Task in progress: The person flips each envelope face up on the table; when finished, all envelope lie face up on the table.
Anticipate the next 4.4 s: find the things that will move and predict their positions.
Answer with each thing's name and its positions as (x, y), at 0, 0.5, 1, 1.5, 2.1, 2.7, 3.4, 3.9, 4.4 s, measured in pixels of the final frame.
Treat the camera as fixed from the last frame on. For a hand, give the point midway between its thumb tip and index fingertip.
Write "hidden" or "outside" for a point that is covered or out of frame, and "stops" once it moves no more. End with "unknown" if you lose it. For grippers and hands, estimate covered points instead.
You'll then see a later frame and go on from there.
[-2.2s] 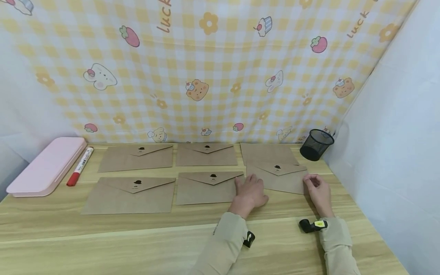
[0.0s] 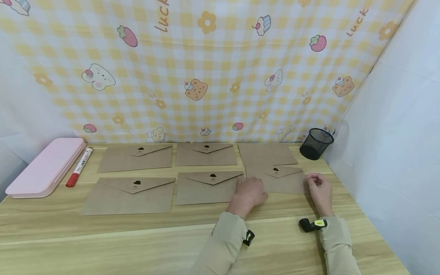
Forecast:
brown paper envelope: (267, 154) (267, 154) (267, 154) (267, 154) (268, 149) (268, 148) (274, 140) (269, 149) (265, 154)
left hand: (262, 194) (262, 188) (254, 168) (249, 163) (246, 159) (244, 144) (250, 133) (249, 152) (242, 159)
right hand: (308, 178) (298, 177) (297, 178) (307, 168) (284, 157) (291, 150) (296, 138) (290, 153) (281, 154)

